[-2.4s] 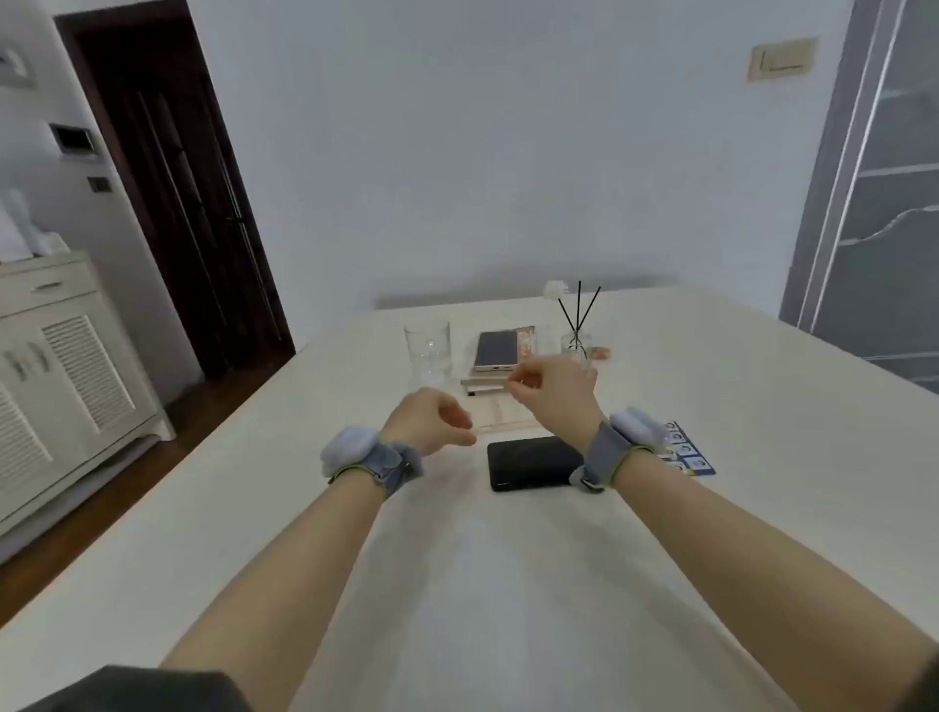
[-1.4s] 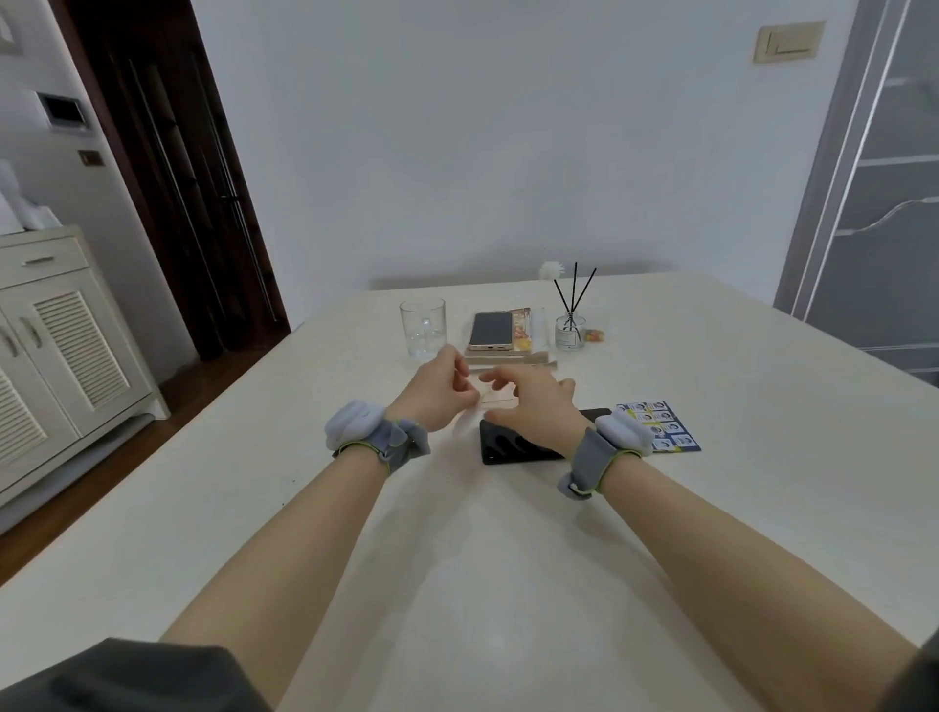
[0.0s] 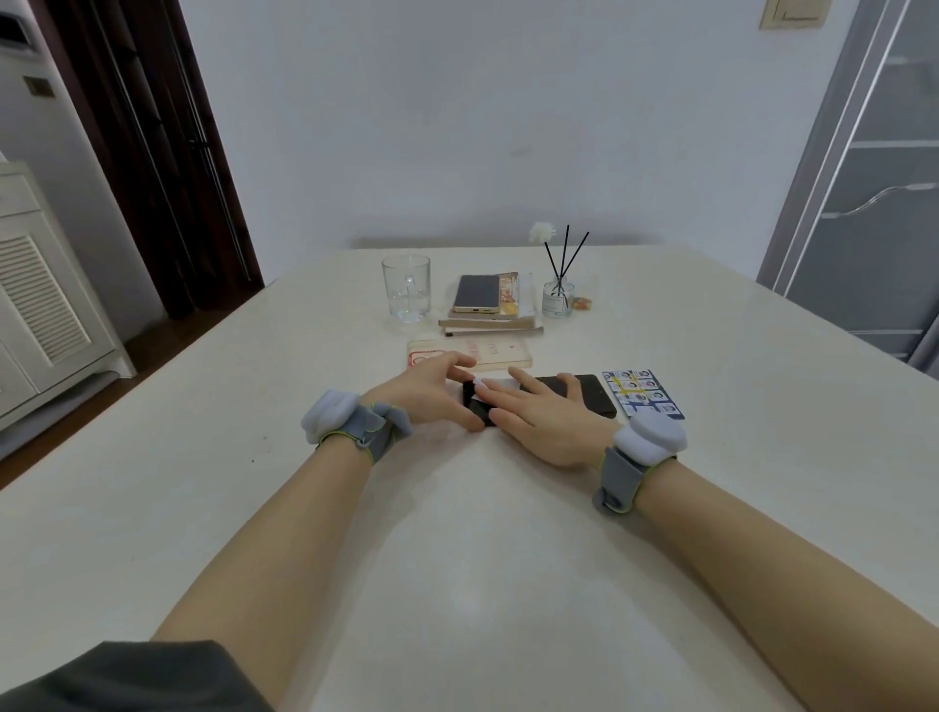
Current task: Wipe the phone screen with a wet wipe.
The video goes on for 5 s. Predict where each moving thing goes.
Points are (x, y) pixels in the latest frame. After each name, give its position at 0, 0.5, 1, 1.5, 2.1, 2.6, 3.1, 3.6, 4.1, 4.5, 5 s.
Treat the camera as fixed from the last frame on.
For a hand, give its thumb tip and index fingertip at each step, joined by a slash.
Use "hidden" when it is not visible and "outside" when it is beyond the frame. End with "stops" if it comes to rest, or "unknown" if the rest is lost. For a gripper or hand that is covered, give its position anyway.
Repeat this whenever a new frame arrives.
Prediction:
small white wet wipe: (483, 389) (479, 383) (482, 398) (482, 392) (472, 391) (476, 387) (476, 398) (461, 399) (485, 397) (511, 381) (495, 385)
right hand: (494, 404)/(476, 381) (482, 401)/(464, 381) (481, 410)/(458, 396) (493, 400)/(471, 388) (487, 406)/(464, 389) (489, 408)/(468, 384) (496, 395)/(471, 380) (485, 413)/(456, 399) (510, 404)/(478, 390) (528, 385)/(504, 373) (511, 392)/(487, 375)

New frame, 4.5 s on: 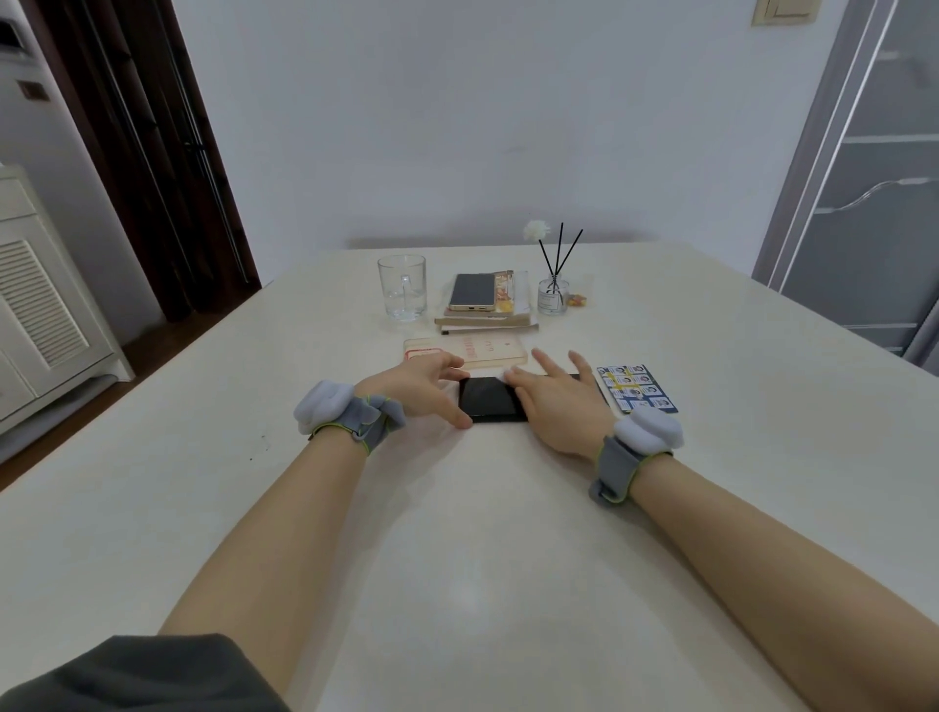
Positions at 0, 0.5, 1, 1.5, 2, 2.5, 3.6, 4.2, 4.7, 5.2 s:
small white wet wipe: (508, 377) (492, 382) (475, 388) (537, 375) (533, 378) (549, 386) (533, 384) (510, 399) (577, 388) (577, 373)
left hand: (469, 420)/(459, 363) (472, 420)/(462, 361) (468, 422)/(463, 364) (499, 413)/(485, 360) (504, 417)/(491, 371) stops
right hand: (524, 381)/(500, 369) (508, 388)/(483, 371) (494, 404)/(465, 384) (549, 384)/(530, 368) (548, 387)/(526, 369) (566, 385)/(540, 356) (555, 394)/(532, 380) (537, 418)/(509, 394) (606, 405)/(574, 373) (603, 387)/(573, 370)

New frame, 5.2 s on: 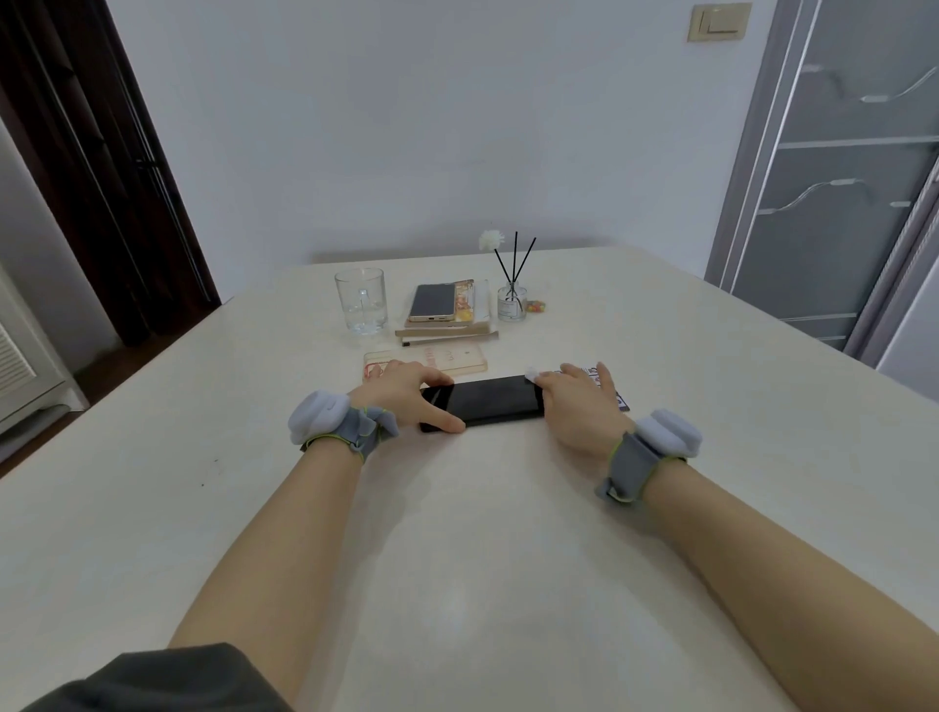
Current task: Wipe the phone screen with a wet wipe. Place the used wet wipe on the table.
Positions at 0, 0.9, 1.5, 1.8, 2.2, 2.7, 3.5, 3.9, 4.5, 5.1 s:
small white wet wipe: (533, 377) (482, 384) (534, 386) (529, 391) (544, 388) (432, 385) (533, 387) (446, 407) (433, 347) (381, 355)
left hand: (463, 421)/(453, 378) (466, 422)/(452, 381) (469, 420)/(454, 377) (466, 419)/(452, 377) (465, 420)/(451, 377) (448, 420)/(441, 362) (441, 423)/(428, 361) (441, 423)/(423, 365) (429, 365)/(423, 344) (370, 350)/(372, 348)
right hand: (557, 390)/(529, 374) (499, 393)/(473, 379) (552, 400)/(531, 379) (550, 408)/(530, 385) (564, 401)/(545, 381) (445, 403)/(424, 396) (552, 402)/(533, 384) (472, 421)/(443, 393) (456, 345)/(435, 335) (398, 344)/(384, 329)

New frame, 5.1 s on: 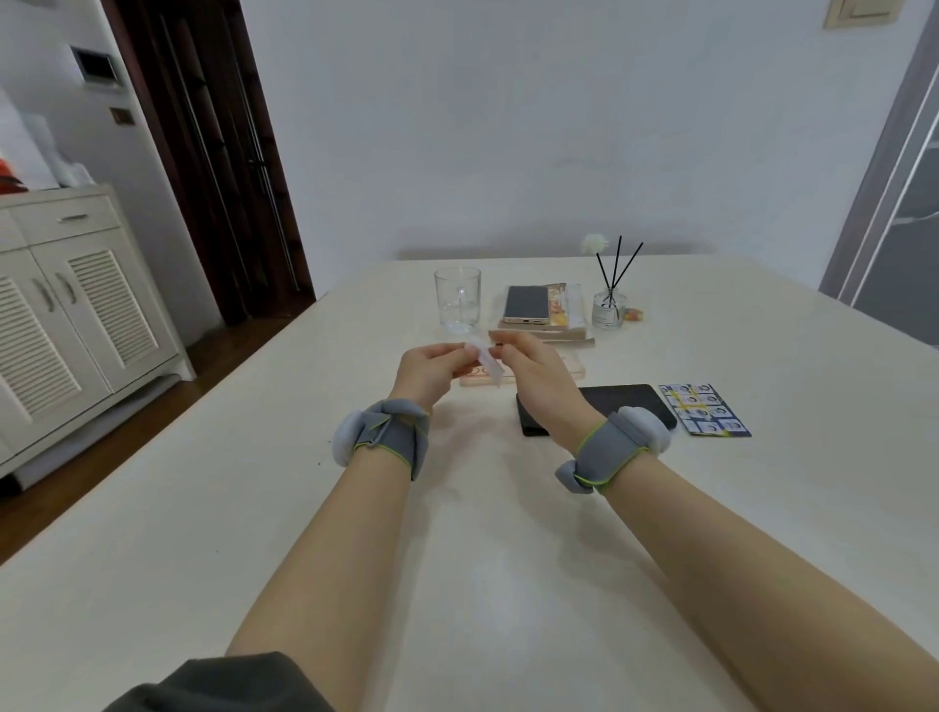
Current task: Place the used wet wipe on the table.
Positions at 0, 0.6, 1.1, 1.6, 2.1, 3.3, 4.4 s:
small white wet wipe: (486, 355) (481, 374) (483, 375) (479, 383) (469, 403) (531, 397) (545, 410)
left hand: (475, 349)/(475, 347) (476, 356)/(474, 361) (473, 364)/(452, 366) (462, 377)/(440, 361) (445, 390)/(446, 381) (536, 359)/(522, 353) (551, 435)/(524, 371)
right hand: (505, 345)/(490, 329) (489, 363)/(487, 364) (496, 362)/(493, 366) (504, 375)/(495, 378) (500, 390)/(499, 384) (528, 388)/(539, 391) (553, 393)/(557, 414)

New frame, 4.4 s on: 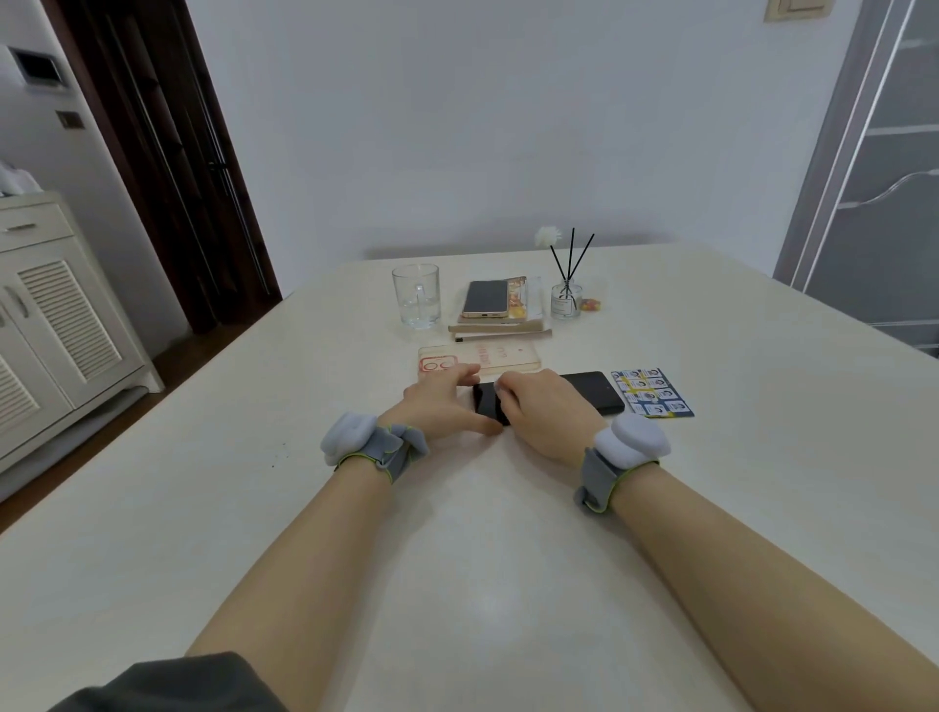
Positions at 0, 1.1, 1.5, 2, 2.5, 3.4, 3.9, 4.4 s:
small white wet wipe: (499, 401) (477, 395) (493, 402) (513, 390) (548, 391) (575, 381) (557, 384) (482, 402)
right hand: (505, 384)/(511, 404) (479, 408)/(471, 391) (509, 419)/(490, 398) (515, 402)/(513, 390) (538, 412)/(548, 384) (551, 391)/(588, 369) (534, 397)/(568, 370) (490, 415)/(471, 410)

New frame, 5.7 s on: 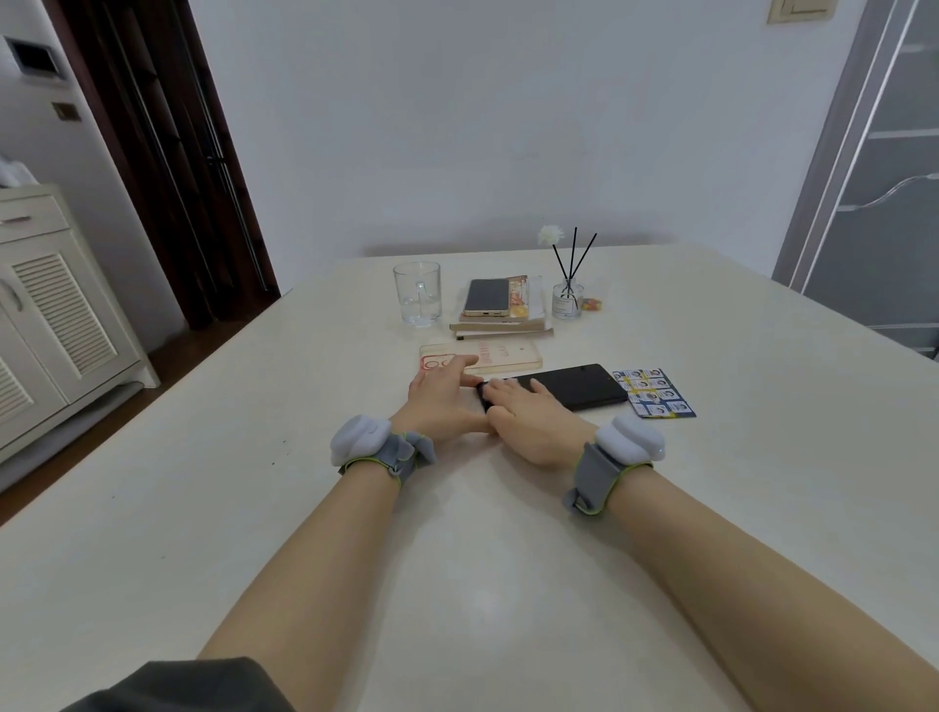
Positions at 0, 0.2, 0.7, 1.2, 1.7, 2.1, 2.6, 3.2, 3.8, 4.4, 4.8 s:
small white wet wipe: (489, 391) (506, 391) (529, 390) (553, 389) (493, 363) (436, 373) hidden hidden (440, 386) (450, 385) (452, 377)
left hand: (503, 419)/(481, 354) (505, 417)/(478, 352) (497, 423)/(478, 352) (496, 420)/(474, 338) (455, 347)/(461, 355) (435, 341)/(444, 361) (434, 364)/(437, 356) (438, 400)/(439, 399) (441, 352)/(442, 350) (435, 353)/(434, 351) (444, 372)/(447, 363)
right hand: (495, 405)/(490, 402) (515, 400)/(506, 404) (499, 403)/(499, 391) (549, 415)/(555, 385) (502, 373)/(490, 349) (438, 378)/(414, 346) (443, 365)/(450, 351) (480, 355)/(466, 339) (451, 365)/(449, 375) (448, 364)/(451, 365) (457, 357)/(459, 358)

